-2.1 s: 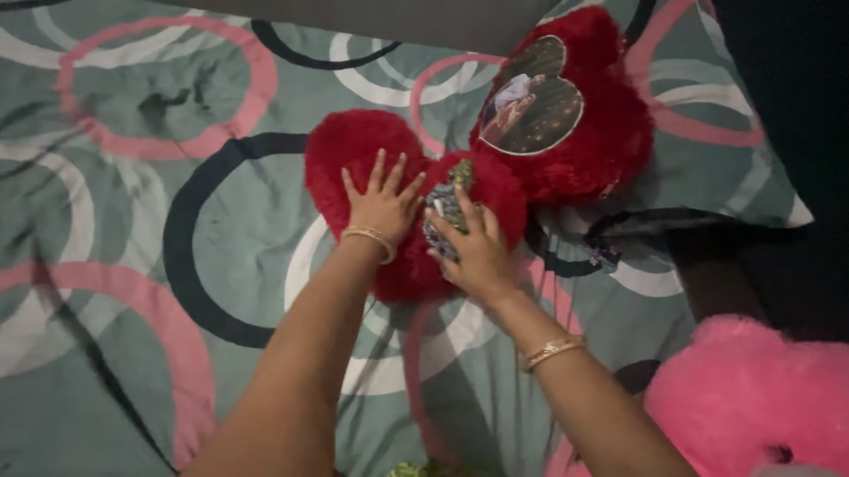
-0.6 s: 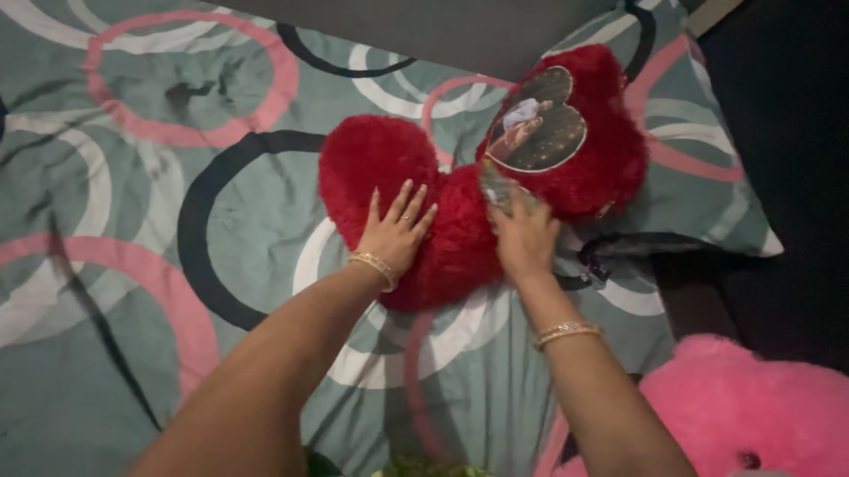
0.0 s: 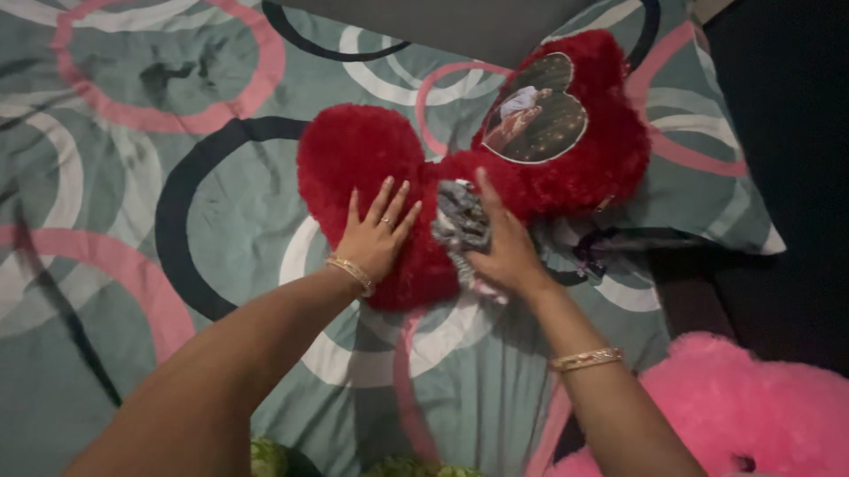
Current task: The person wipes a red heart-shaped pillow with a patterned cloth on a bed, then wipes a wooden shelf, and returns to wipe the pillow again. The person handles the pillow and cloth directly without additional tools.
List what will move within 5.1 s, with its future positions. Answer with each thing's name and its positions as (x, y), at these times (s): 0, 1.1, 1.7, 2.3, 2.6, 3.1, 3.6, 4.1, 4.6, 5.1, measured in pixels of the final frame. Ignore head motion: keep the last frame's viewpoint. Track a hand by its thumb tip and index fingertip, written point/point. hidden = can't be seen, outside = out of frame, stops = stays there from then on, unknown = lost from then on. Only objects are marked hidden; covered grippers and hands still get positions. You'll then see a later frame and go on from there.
grey patterned cloth: (460, 225) (549, 191) (530, 212) (425, 242) (492, 245) (433, 227) (442, 247) (551, 208) (464, 217) (536, 201)
left hand: (393, 238)/(417, 202) (400, 261)/(428, 232) (401, 265)/(426, 240) (380, 229)/(407, 201) (381, 212)/(394, 187) (381, 217)/(398, 191) (391, 214)/(409, 189) (396, 216)/(410, 189) (367, 246)/(408, 196) (366, 250)/(409, 199)
right hand: (455, 247)/(483, 172) (544, 209)/(550, 176) (529, 219)/(522, 202) (455, 253)/(421, 238) (496, 258)/(477, 241) (436, 239)/(433, 215) (455, 273)/(433, 263) (553, 240)/(540, 195) (472, 237)/(447, 216) (526, 205)/(523, 173)

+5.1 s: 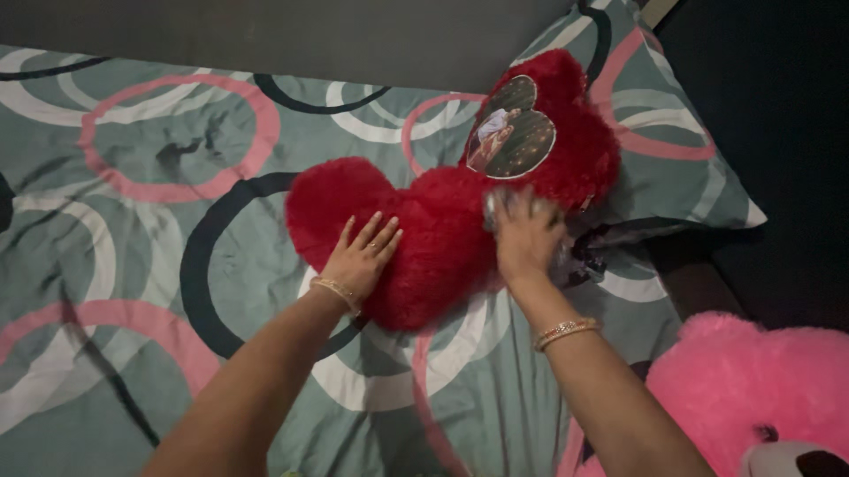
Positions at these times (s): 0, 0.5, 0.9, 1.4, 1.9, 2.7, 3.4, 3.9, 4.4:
plain red furry heart pillow: (401, 242) (399, 248) (401, 246) (397, 250) (417, 245) (445, 234) (440, 233) (432, 237) (430, 235)
grey patterned cloth: (515, 215) (457, 213) (532, 220) (442, 175) (460, 205) (518, 170) (446, 263) (483, 191) (405, 221)
left hand: (365, 286)/(398, 231) (382, 284)/(413, 255) (384, 284)/(412, 259) (379, 293)/(410, 266) (419, 293)/(441, 263) (401, 193)/(397, 152) (361, 201)/(366, 172) (358, 199)/(359, 170) (343, 203)/(349, 176)
right hand: (507, 220)/(498, 191) (445, 216)/(429, 197) (518, 220)/(515, 206) (440, 181)/(447, 147) (464, 219)/(442, 202) (516, 209)/(508, 149) (458, 281)/(431, 271) (503, 229)/(474, 187) (398, 247)/(378, 221)

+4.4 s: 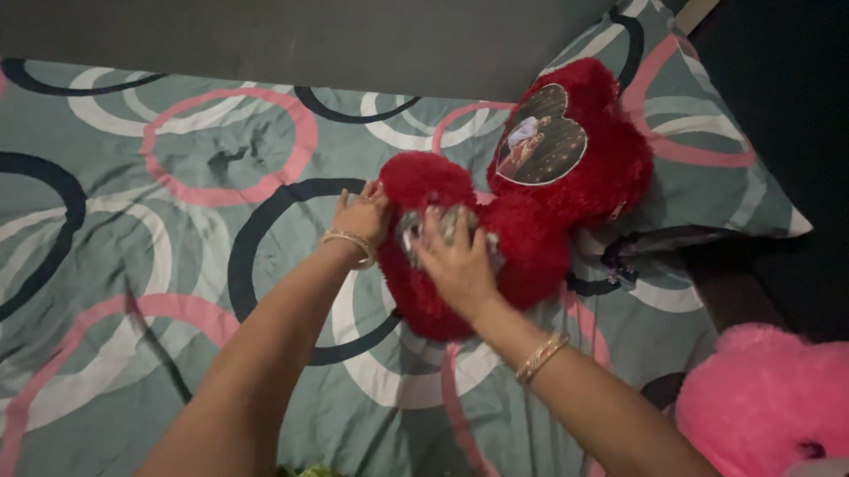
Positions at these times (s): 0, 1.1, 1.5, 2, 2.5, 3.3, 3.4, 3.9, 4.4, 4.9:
plain red furry heart pillow: (464, 249) (450, 245) (444, 249) (437, 243) (435, 243) (446, 245) (446, 247) (449, 252) (442, 252) (452, 260)
grey patterned cloth: (442, 235) (499, 300) (557, 246) (513, 262) (528, 222) (554, 265) (559, 267) (579, 235) (554, 225) (613, 247)
left hand: (381, 216)/(387, 191) (425, 267)/(440, 225) (436, 262)/(450, 221) (483, 283)/(481, 237) (452, 272)/(474, 249) (426, 270)/(462, 256) (433, 282)/(458, 257) (419, 265)/(457, 252) (376, 226)/(410, 210) (463, 234)/(499, 219)
right hand: (435, 260)/(416, 234) (492, 336)/(475, 329) (564, 287)/(546, 242) (520, 285)/(495, 257) (530, 263)/(519, 211) (545, 275)/(534, 260) (548, 285)/(542, 262) (570, 244)/(563, 226) (544, 249)/(530, 215) (625, 280)/(600, 236)

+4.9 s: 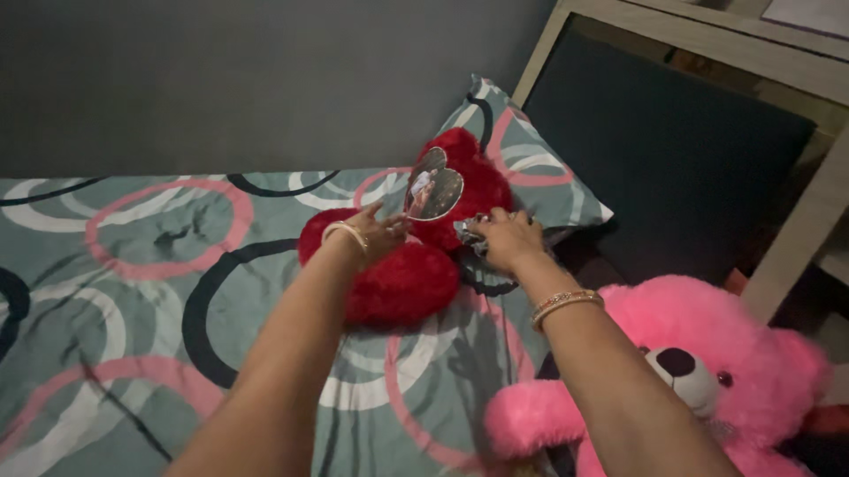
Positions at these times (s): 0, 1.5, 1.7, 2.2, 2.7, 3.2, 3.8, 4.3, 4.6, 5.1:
plain red furry heart pillow: (379, 272) (374, 280) (374, 282) (369, 284) (374, 282) (374, 278) (372, 272) (369, 280) (366, 283) (357, 305)
grey patterned cloth: (478, 233) (404, 255) (429, 260) (428, 258) (439, 296) (439, 253) (456, 264) (458, 250) (457, 244) (407, 226)
left hand: (382, 250)/(406, 236) (399, 283)/(378, 255) (400, 283)/(380, 256) (391, 275)/(376, 258) (395, 275)/(384, 257) (403, 329)/(414, 295) (428, 308)/(413, 255) (416, 288)/(420, 274) (400, 297)/(406, 291) (362, 334)/(373, 334)
right hand: (489, 252)/(469, 229) (409, 260)/(395, 257) (440, 270)/(421, 261) (435, 286)/(420, 259) (454, 307)/(429, 301) (456, 279)/(430, 254) (446, 267)/(444, 258) (454, 251)/(447, 243) (451, 243)/(446, 232) (418, 238)/(399, 216)

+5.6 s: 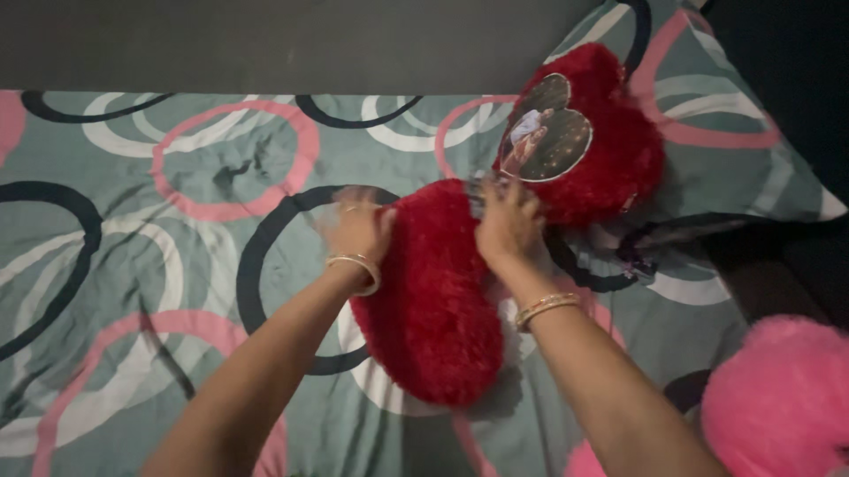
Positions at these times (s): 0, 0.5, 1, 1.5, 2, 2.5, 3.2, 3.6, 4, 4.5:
plain red furry heart pillow: (431, 289) (440, 291) (439, 294) (423, 297) (423, 291) (423, 293) (421, 292) (420, 299) (441, 275) (519, 232)
grey patterned cloth: (488, 196) (426, 216) (493, 216) (431, 190) (418, 212) (401, 199) (420, 261) (466, 271) (520, 216) (638, 163)
left hand: (391, 214)/(374, 199) (408, 227)/(383, 214) (427, 262)/(421, 225) (418, 289)/(403, 231) (427, 348)/(457, 322) (429, 347)/(460, 318) (423, 361)/(453, 323) (415, 382)/(465, 352) (440, 291)/(476, 277) (533, 172)/(540, 135)
right hand: (487, 227)/(487, 177) (431, 244)/(417, 213) (493, 240)/(493, 202) (452, 216)/(417, 181) (408, 219)/(401, 208) (422, 223)/(389, 198) (461, 282)/(410, 258) (486, 288)/(454, 257) (544, 243)/(514, 197) (625, 190)/(628, 148)

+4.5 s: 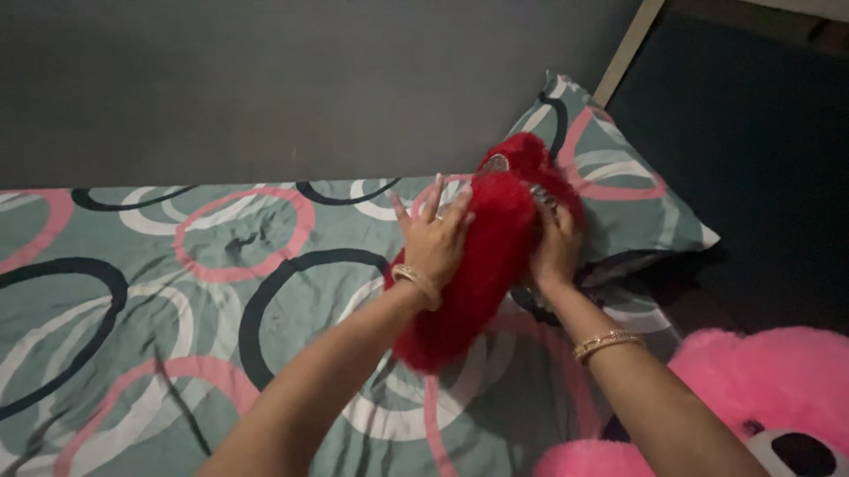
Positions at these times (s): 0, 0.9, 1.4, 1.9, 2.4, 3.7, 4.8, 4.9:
plain red furry heart pillow: (467, 265) (408, 317) (397, 325) (399, 327) (398, 329) (417, 297) stops
grey patterned cloth: (545, 205) (427, 291) (448, 309) (479, 261) (456, 275) (510, 256) (400, 267) (394, 288)
left hand: (467, 218)/(467, 193) (336, 265)/(335, 243) (415, 332)/(403, 289) (415, 349)/(401, 293) (416, 349)/(402, 301) (434, 296)/(428, 270) (352, 306)/(332, 292) (348, 314)/(336, 302)
right hand: (542, 226)/(535, 195) (451, 307)/(415, 293) (468, 321)/(442, 312) (487, 282)/(471, 254) (456, 286)/(454, 275) (522, 292)/(496, 256) (401, 279)/(381, 263) (376, 303)/(365, 288)

